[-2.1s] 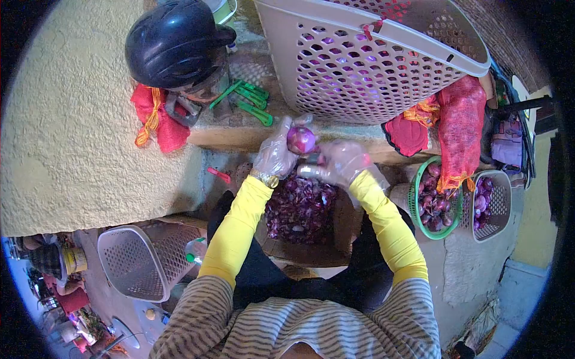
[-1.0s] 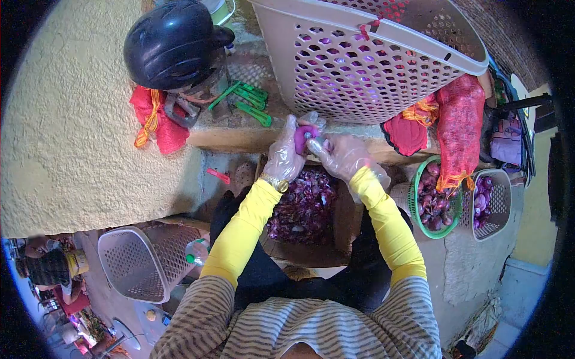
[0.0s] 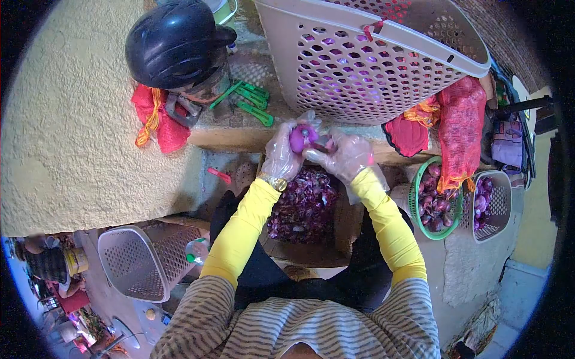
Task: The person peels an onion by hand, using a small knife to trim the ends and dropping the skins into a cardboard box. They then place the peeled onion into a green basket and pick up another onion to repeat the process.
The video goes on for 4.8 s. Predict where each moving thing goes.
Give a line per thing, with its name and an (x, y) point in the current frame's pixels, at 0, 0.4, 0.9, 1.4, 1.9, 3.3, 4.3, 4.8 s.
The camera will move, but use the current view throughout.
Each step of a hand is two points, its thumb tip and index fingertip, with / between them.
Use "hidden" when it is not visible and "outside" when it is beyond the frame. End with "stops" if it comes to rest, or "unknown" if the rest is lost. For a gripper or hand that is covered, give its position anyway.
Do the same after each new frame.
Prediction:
purple onion: (303, 138) (308, 139) (307, 138) (306, 139) (309, 142) (300, 136) (299, 159) (396, 15)
small pink-handled knife: (328, 147) (328, 143) (327, 149) (330, 146) (329, 149) (341, 171) hidden hidden
left hand: (291, 121)/(304, 120) (298, 121)/(308, 121) (292, 120)/(305, 120) (293, 116)/(316, 122) (297, 119)/(319, 125) (282, 118)/(307, 125) (322, 174)/(294, 133) outside
right hand: (305, 154)/(331, 147) (305, 151)/(334, 145) (308, 152)/(326, 151) (309, 159)/(334, 145) (307, 157)/(328, 145) (303, 200)/(317, 187) (320, 205)/(326, 196) (323, 204)/(331, 194)

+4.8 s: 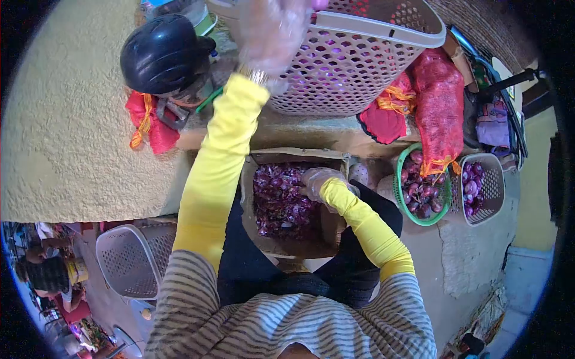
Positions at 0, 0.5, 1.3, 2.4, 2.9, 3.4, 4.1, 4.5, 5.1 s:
purple onion: hidden hidden hidden (293, 159) (269, 167) (283, 164) (292, 164) stops
left hand: outside (300, 194)/(302, 178) (296, 175)/(293, 158) (303, 175)/(291, 138) (258, 154)/(278, 146) (273, 147)/(293, 143) (286, 146)/(300, 155) (295, 155)/(293, 150) (304, 175)/(301, 156)
right hand: (302, 192)/(310, 184) (383, 152)/(386, 145) (409, 159)/(416, 155) (298, 155)/(291, 156) (307, 158)/(299, 161) (290, 186)/(308, 165) (299, 183)/(315, 160) (294, 183)/(313, 161) (293, 180)/(312, 164)

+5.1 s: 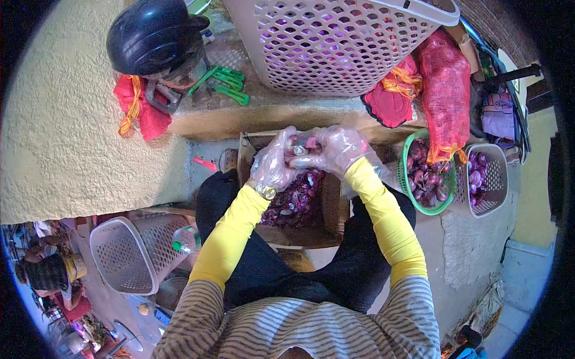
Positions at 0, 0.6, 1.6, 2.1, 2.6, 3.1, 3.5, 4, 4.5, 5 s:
purple onion: (296, 147) (286, 142) (289, 135) (277, 135) (286, 138) (286, 129) (282, 125) (288, 127) (278, 130) (279, 129)
small pink-handled knife: (314, 143) (303, 146) (311, 136) (298, 141) (304, 141) (307, 132) (301, 134) (310, 148) (319, 163) (303, 148)
left hand: (306, 158)/(303, 137) (272, 126)/(292, 122) (268, 115)/(293, 113) (253, 122)/(275, 112) (268, 118)/(290, 117) (265, 111)/(293, 111) (259, 111)/(285, 105) (300, 143)/(288, 101) (285, 144)/(274, 106) (290, 145)/(274, 101)
right hand: (295, 164)/(315, 146) (284, 160)/(301, 154) (292, 141)/(297, 140) (280, 144)/(295, 148) (282, 152)/(300, 143) (293, 131)/(288, 135) (286, 132)/(286, 135) (311, 116)/(287, 124) (313, 146)/(303, 150) (308, 164)/(313, 131)

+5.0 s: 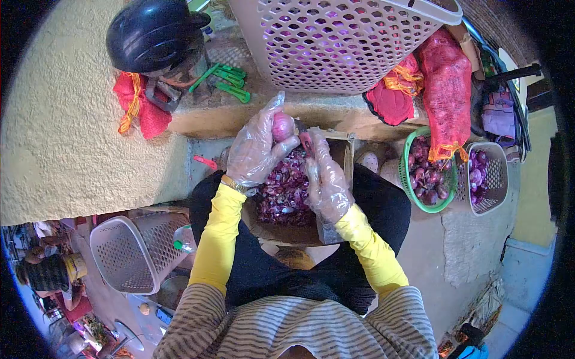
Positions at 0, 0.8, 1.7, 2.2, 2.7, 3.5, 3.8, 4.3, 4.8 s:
purple onion: (282, 127) (286, 126) (276, 121) (282, 129) (284, 128) (284, 136) (285, 141) (283, 143) (285, 138)
small pink-handled knife: (307, 145) (303, 138) (326, 143) (318, 121) (318, 120) (303, 130) (302, 132) (298, 136) (301, 129)
left hand: (294, 142)/(277, 98) (296, 138)/(282, 101) (261, 110)/(282, 103) (268, 111)/(289, 113) (266, 111)/(294, 112) (281, 135)/(281, 117) (273, 122)/(287, 124) (269, 124)/(282, 127) (269, 119)/(287, 118)
right hand: (311, 162)/(317, 128) (307, 165)/(312, 132) (328, 139)/(318, 129) (293, 132)/(310, 122) (291, 142)/(312, 125) (280, 154)/(305, 134) (285, 161)/(303, 133) (279, 160)/(294, 137) (282, 147)/(301, 129)

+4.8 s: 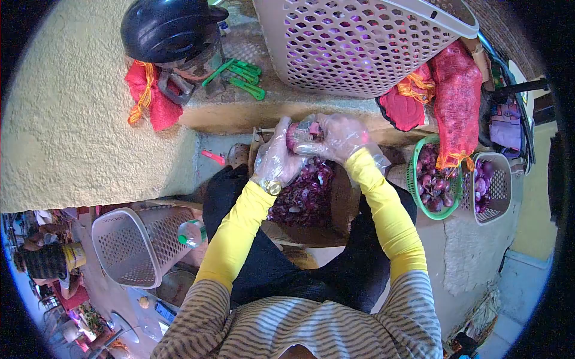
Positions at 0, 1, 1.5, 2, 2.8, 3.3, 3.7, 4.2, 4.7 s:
purple onion: (300, 137) (301, 136) (294, 134) (292, 130) (289, 129) (289, 133) (289, 127) (298, 137) (297, 123)
small pink-handled knife: (317, 129) (320, 131) (324, 126) (317, 123) (322, 123) (318, 124) (324, 123) (330, 126) (332, 123)
left hand: (286, 117)/(303, 118) (290, 114)/(313, 124) (282, 113)/(304, 120) (280, 114)/(295, 111) (282, 117)/(291, 106) (285, 120)/(290, 111) (295, 123)/(286, 102) (293, 128)/(300, 123) (311, 141)/(308, 104)
right hand: (298, 147)/(317, 130) (300, 141)/(315, 138) (305, 148)/(322, 128) (290, 127)/(307, 132) (305, 122)/(301, 118) (299, 132)/(304, 129) (302, 126)/(306, 125) (308, 129)/(317, 128) (309, 125)/(310, 127)

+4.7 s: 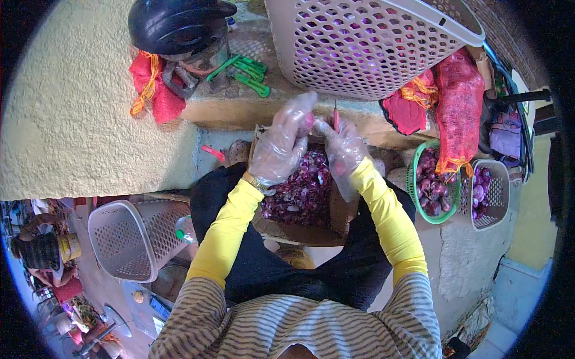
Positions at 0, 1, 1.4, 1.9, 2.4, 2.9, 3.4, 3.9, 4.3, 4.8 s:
purple onion: (303, 121) (297, 123) (306, 136) (276, 120) (298, 127) (304, 131) (304, 132) (306, 135) (302, 136) (305, 141)
small pink-handled knife: (337, 123) (333, 121) (333, 143) (325, 125) (327, 118) (325, 127) (326, 127) (324, 131) (321, 136) (324, 139)
left hand: (315, 139)/(314, 103) (309, 137)/(297, 100) (311, 147)/(319, 116) (253, 104)/(279, 97) (285, 105)/(313, 109) (301, 134)/(296, 114) (295, 127)/(300, 118) (294, 118)/(309, 120) (289, 121)/(306, 118) (297, 126)/(306, 125)
right hand: (313, 124)/(315, 126) (312, 122)/(304, 122) (316, 124)/(309, 132) (328, 109)/(314, 123) (302, 140)/(328, 122) (300, 149)/(320, 129) (303, 148)/(323, 129) (303, 147)/(318, 126) (299, 147)/(321, 139) (304, 156)/(326, 140)

